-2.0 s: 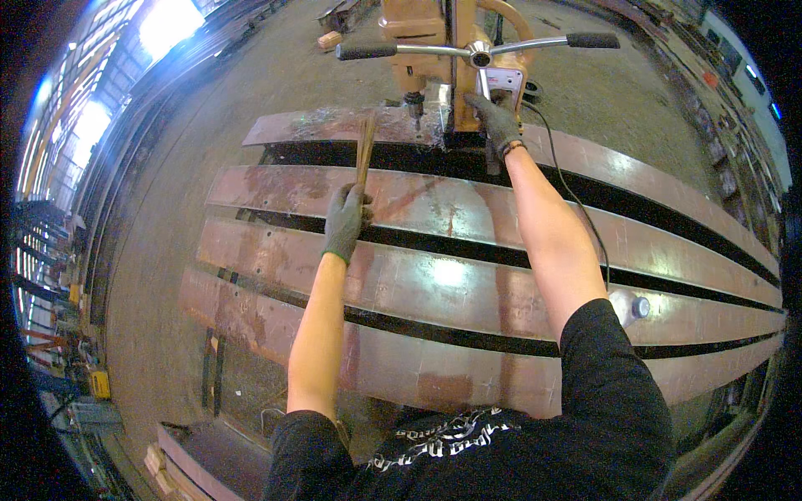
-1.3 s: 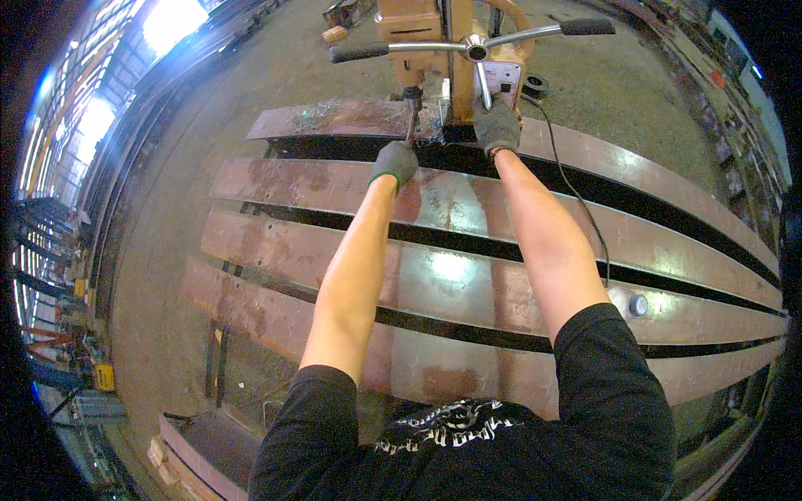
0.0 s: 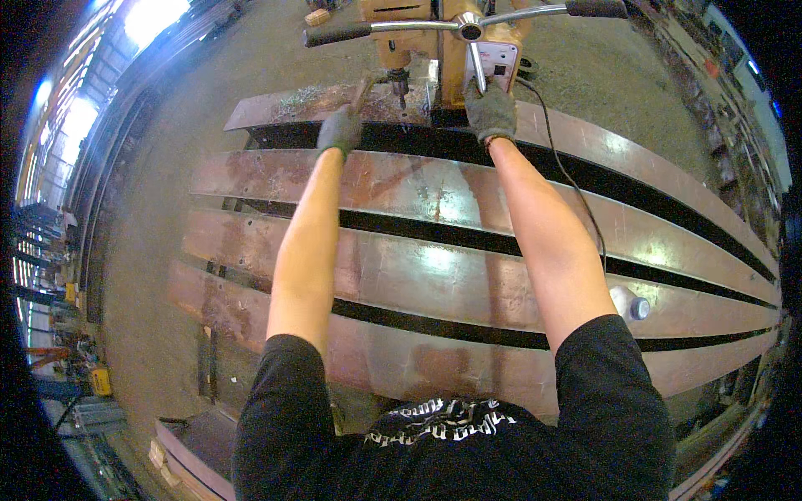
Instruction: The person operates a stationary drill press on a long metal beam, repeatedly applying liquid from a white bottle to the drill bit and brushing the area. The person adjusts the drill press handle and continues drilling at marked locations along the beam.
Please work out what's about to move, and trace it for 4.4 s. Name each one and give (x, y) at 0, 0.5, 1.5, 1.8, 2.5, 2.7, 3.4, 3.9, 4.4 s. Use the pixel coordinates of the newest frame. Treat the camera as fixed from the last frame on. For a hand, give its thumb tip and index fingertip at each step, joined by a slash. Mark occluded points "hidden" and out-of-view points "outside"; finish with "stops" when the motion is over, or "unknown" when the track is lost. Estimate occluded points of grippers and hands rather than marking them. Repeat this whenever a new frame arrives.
straw hand brush: (360, 98) (392, 152) (379, 111) (351, 82) (435, 208) (284, 195) (426, 193) (488, 247) (302, 254)
yellow magnetic drill press: (452, 44) (453, 46) (461, 48) (474, 49) (456, 49) (456, 50) (458, 53) (451, 56) (468, 46)
left hand: (361, 115)/(358, 115) (373, 164)/(375, 155) (350, 127)/(357, 116) (358, 101)/(358, 87) (400, 240)/(412, 215) (297, 224)/(294, 218) (407, 222)/(409, 210) (445, 286)/(448, 275) (295, 291)/(283, 273)
right hand: (468, 83)/(483, 85) (470, 81)/(483, 82) (478, 84)/(493, 86) (492, 86)/(508, 89) (472, 81)/(491, 85) (477, 85)/(492, 87) (484, 84)/(495, 82) (476, 83)/(491, 83) (491, 97)/(502, 102)

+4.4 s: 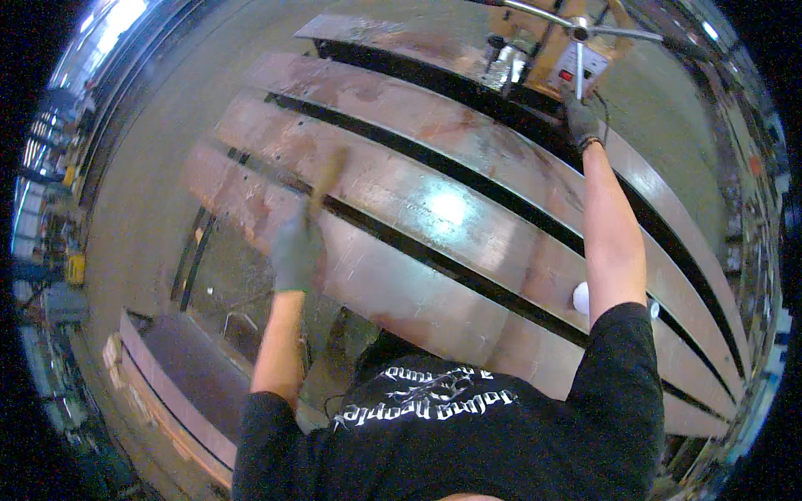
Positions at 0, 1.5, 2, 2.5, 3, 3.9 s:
straw hand brush: (326, 184) hidden hidden (332, 220) stops
yellow magnetic drill press: (554, 43) (602, 96) (573, 84) (564, 74) (562, 111) (534, 111)
left hand: (312, 219)/(305, 196) (728, 49)/(705, 46) unknown
right hand: (559, 96)/(567, 105) (635, 49)/(630, 47) (595, 36)/(604, 50) (577, 21)/(573, 50) (608, 80)/(593, 84) (582, 53)/(583, 55)

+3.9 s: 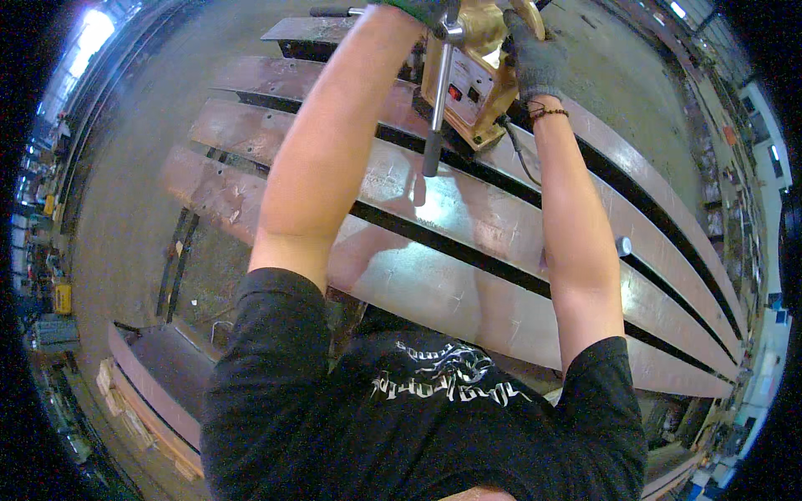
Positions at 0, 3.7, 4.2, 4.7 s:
yellow magnetic drill press: (470, 69) (449, 115) (446, 113) (458, 83)
right hand: (520, 25)/(523, 28) (491, 108)/(506, 111) (510, 88)/(529, 90) (525, 80)/(530, 74)

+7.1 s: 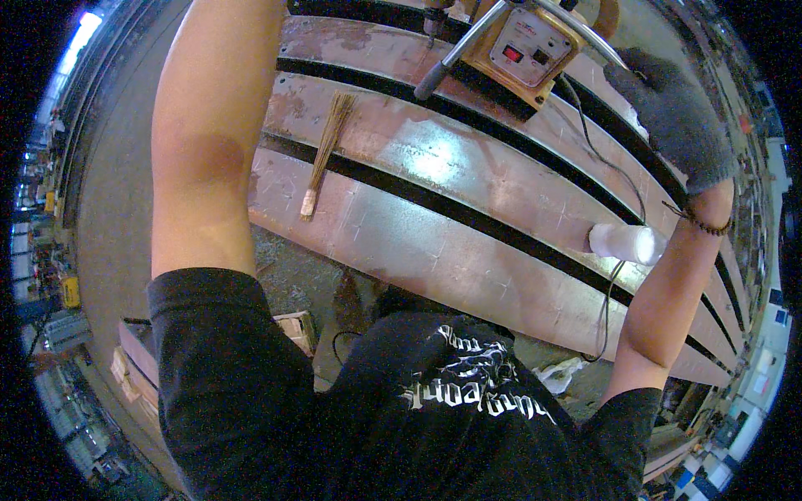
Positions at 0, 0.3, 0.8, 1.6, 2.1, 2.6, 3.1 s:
yellow magnetic drill press: (514, 44) (513, 42) (521, 47) (523, 44) (517, 36) (515, 29) (507, 23)
left hand: outside outside (348, 58)/(341, 48) (428, 77)/(434, 49) outside unknown
right hand: (609, 68)/(624, 61) (605, 60)/(614, 48) (426, 93)/(450, 72) (424, 83)/(453, 77) (526, 123)/(535, 121) (676, 153)/(688, 138) (629, 267)/(667, 262)

